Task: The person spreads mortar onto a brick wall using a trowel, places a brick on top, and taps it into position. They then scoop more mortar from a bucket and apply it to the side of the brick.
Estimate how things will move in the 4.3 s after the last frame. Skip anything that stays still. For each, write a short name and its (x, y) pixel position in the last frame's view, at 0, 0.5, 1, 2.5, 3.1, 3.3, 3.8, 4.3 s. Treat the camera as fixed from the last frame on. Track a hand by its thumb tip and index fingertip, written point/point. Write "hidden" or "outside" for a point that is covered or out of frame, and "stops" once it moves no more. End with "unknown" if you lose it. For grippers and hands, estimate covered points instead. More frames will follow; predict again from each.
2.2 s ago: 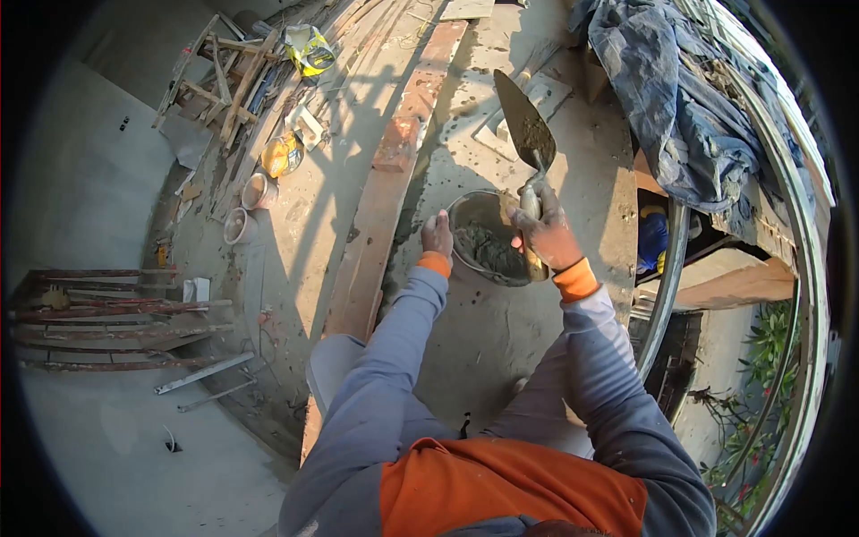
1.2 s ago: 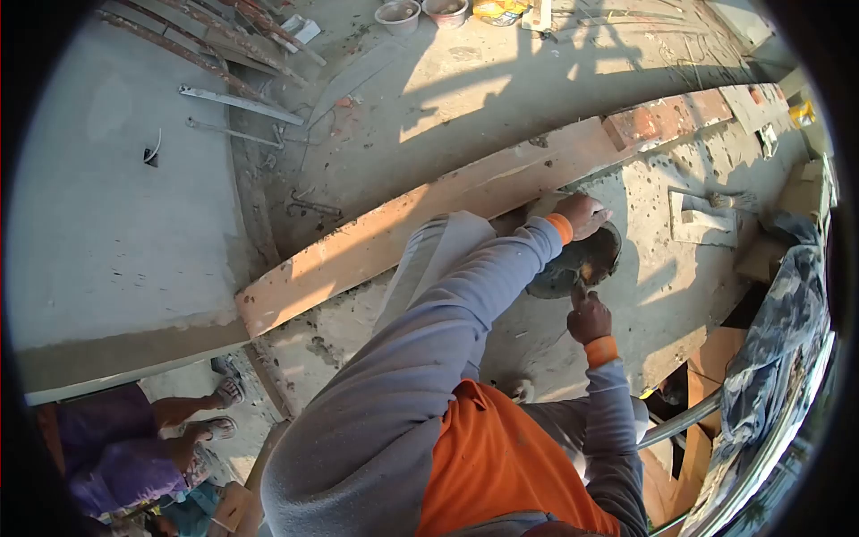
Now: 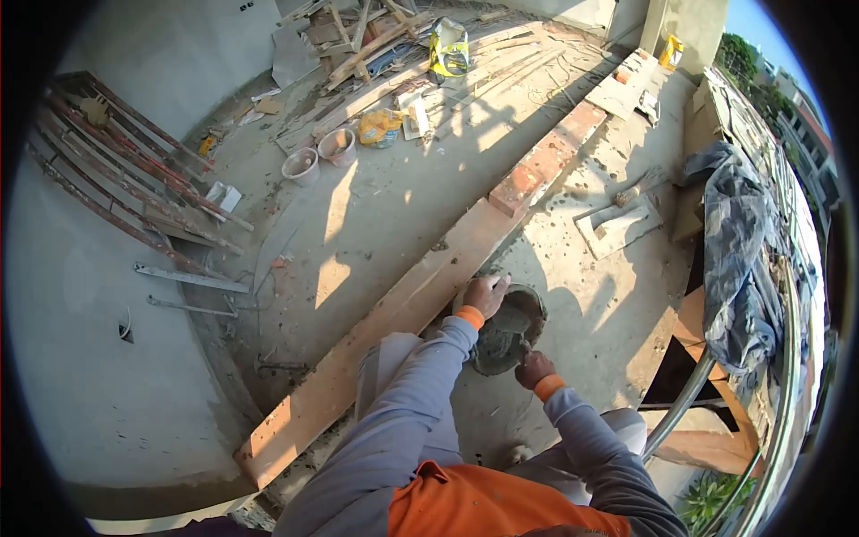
metal trowel with wooden handle: (519, 345) (536, 335) (517, 338) (512, 342) (496, 344) (512, 334) (573, 324) (506, 288)
black mortar bucket: (503, 328) (513, 325) (509, 334) (510, 334) (504, 324) (508, 311) (579, 336) (577, 347)
left hand: (508, 278)/(497, 287) (511, 271)/(497, 286) (509, 285)/(501, 295) (509, 289)/(500, 303) (485, 274)/(483, 286) (474, 266)/(476, 275) (531, 313)/(533, 323) (416, 289)/(392, 282)
right hand: (522, 370)/(524, 359) (541, 347)/(548, 342) (530, 363)/(528, 360) (530, 368)/(529, 364) (509, 375)/(510, 369) (525, 371)/(525, 364) (568, 371)/(569, 372) (481, 315)/(485, 313)

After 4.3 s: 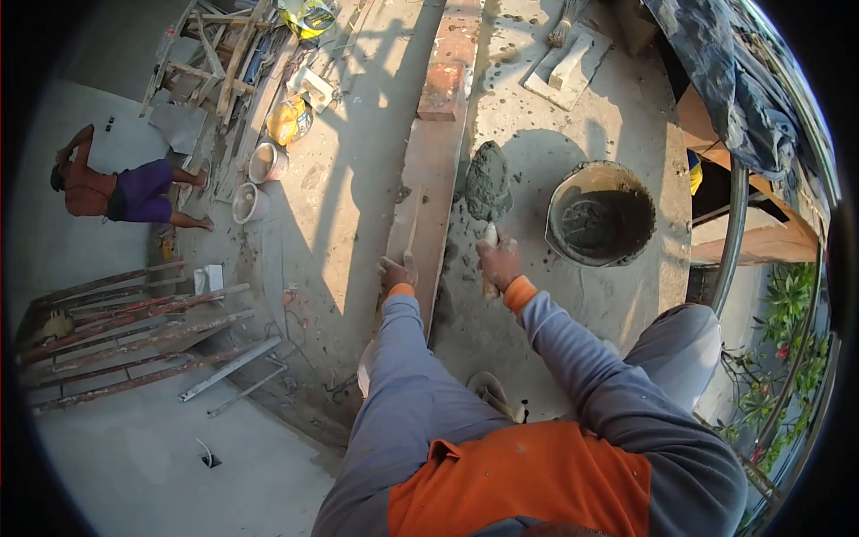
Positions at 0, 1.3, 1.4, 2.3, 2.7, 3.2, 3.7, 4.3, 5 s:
metal trowel with wooden handle: (489, 201) (486, 207) (506, 196) (463, 210) (467, 210) (483, 203) (480, 205) (466, 210) (456, 233)
right hand: (479, 246)/(483, 239) (474, 250)/(481, 235) (479, 243)/(492, 225) (453, 253)/(453, 245) (469, 250)/(464, 239) (466, 252)/(477, 232) (488, 234)/(486, 232) (465, 249)/(468, 247) (456, 266)/(459, 267)

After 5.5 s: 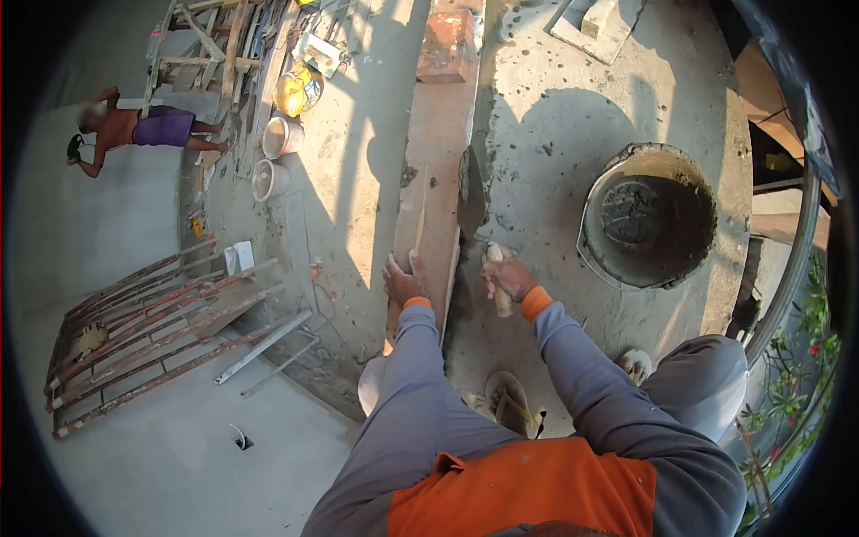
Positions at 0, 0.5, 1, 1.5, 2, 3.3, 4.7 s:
metal trowel with wooden handle: (474, 215) (481, 171) (473, 203) (440, 169) (617, 221) (685, 202) (579, 262)
left hand: (413, 252)/(390, 256) (413, 252)/(389, 254) (410, 253)/(387, 255) (408, 255)/(384, 257) (402, 250)/(383, 255) (406, 306)/(383, 291) (387, 313)/(384, 314)
right hand: (483, 266)/(486, 264) (483, 217)/(488, 212) (474, 250)/(478, 248) (466, 235)/(470, 231) (639, 284)/(631, 266) (716, 284)/(722, 233) (576, 275)/(600, 250)

